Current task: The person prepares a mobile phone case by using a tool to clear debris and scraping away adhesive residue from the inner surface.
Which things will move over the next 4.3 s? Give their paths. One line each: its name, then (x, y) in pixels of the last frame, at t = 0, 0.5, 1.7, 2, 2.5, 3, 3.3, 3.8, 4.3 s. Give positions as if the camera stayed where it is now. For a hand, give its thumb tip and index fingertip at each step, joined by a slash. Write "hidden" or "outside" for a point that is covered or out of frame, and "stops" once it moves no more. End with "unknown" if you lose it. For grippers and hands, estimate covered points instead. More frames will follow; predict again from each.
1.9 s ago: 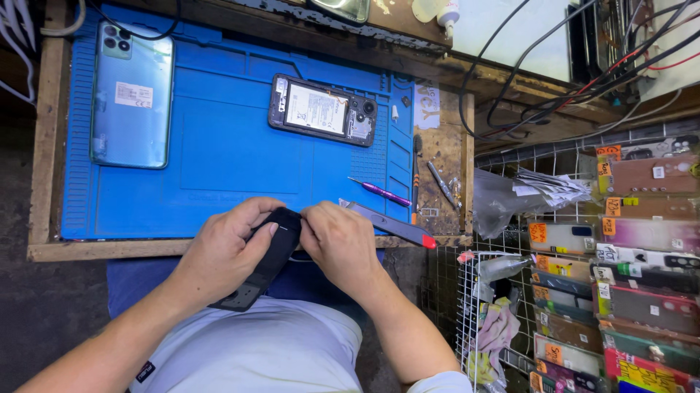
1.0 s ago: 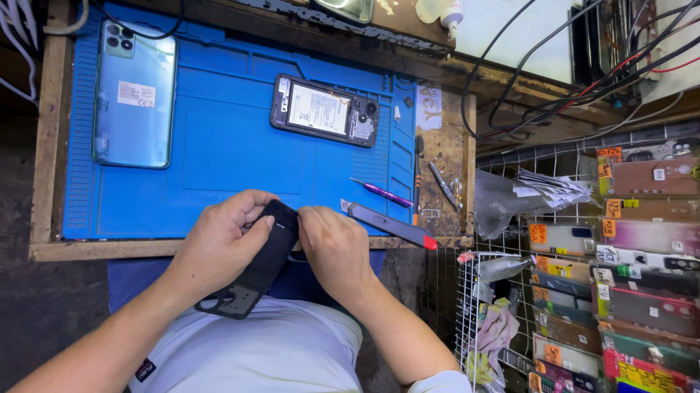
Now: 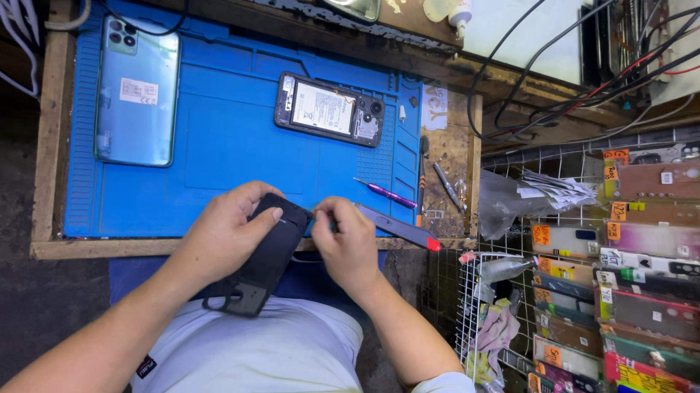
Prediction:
black phone back cover: (260, 257) (251, 260) (249, 235) stops
left hand: (282, 212)/(289, 204) (294, 234)/(291, 202) (288, 271)/(300, 233) stops
right hand: (319, 213)/(320, 211) (331, 236)/(329, 228) (320, 246)/(319, 233) (316, 244)/(315, 235) (316, 244)/(314, 239) (317, 241)/(315, 233) (321, 248)/(313, 236) (324, 246)/(317, 234) (323, 252)/(313, 237)

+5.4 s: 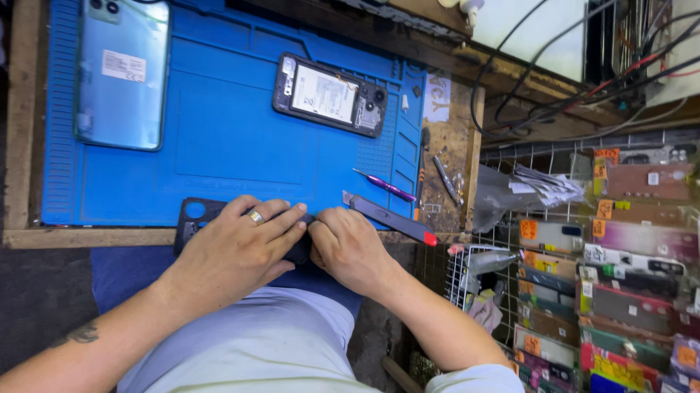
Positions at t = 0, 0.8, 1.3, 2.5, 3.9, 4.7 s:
black phone back cover: (244, 231) (244, 233) (245, 241) (243, 258) (244, 235) (247, 245)
left hand: (287, 270)/(300, 224) (286, 275)/(300, 222) (290, 279)/(304, 231) (273, 279)/(294, 245) (280, 272)/(297, 231) (294, 283)/(302, 237)
right hand: (315, 247)/(315, 233) (342, 270)/(344, 266) (317, 266)/(314, 265) (318, 266)/(324, 267) (349, 271)/(347, 273) (331, 277)/(322, 279)

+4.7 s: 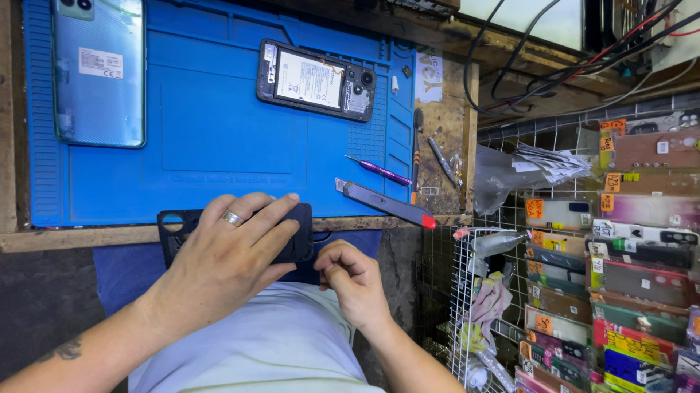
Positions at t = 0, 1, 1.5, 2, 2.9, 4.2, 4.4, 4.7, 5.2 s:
black phone back cover: (236, 236) (250, 181) (263, 165) (280, 168) (293, 180) stops
gray utility knife with red end: (386, 203) (386, 203) (386, 203) (386, 203) (362, 252) (336, 284) (340, 278) (335, 282) (339, 284)
left hand: (287, 272)/(291, 225) (272, 240)/(278, 229) (269, 216)/(269, 206) (271, 215)/(250, 178) (292, 230)/(287, 188) (300, 226)/(308, 190) stops
right hand: (328, 265)/(319, 268) (303, 245)/(294, 245) (325, 256)/(316, 252) (374, 235)/(383, 234) (358, 246)/(364, 218) (335, 263)/(333, 235) stops

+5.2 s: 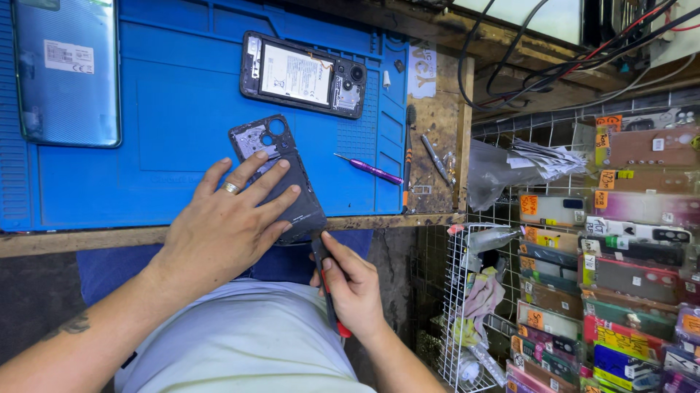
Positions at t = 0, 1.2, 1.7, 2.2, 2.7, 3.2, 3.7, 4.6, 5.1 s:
right hand: (327, 262)/(322, 233) (324, 262)/(317, 232) (322, 267)/(316, 239) (319, 262)/(314, 232) (324, 280)/(317, 254) (317, 261)/(315, 231) (319, 262)/(316, 232) (321, 264)/(317, 236) (317, 267)/(312, 239)

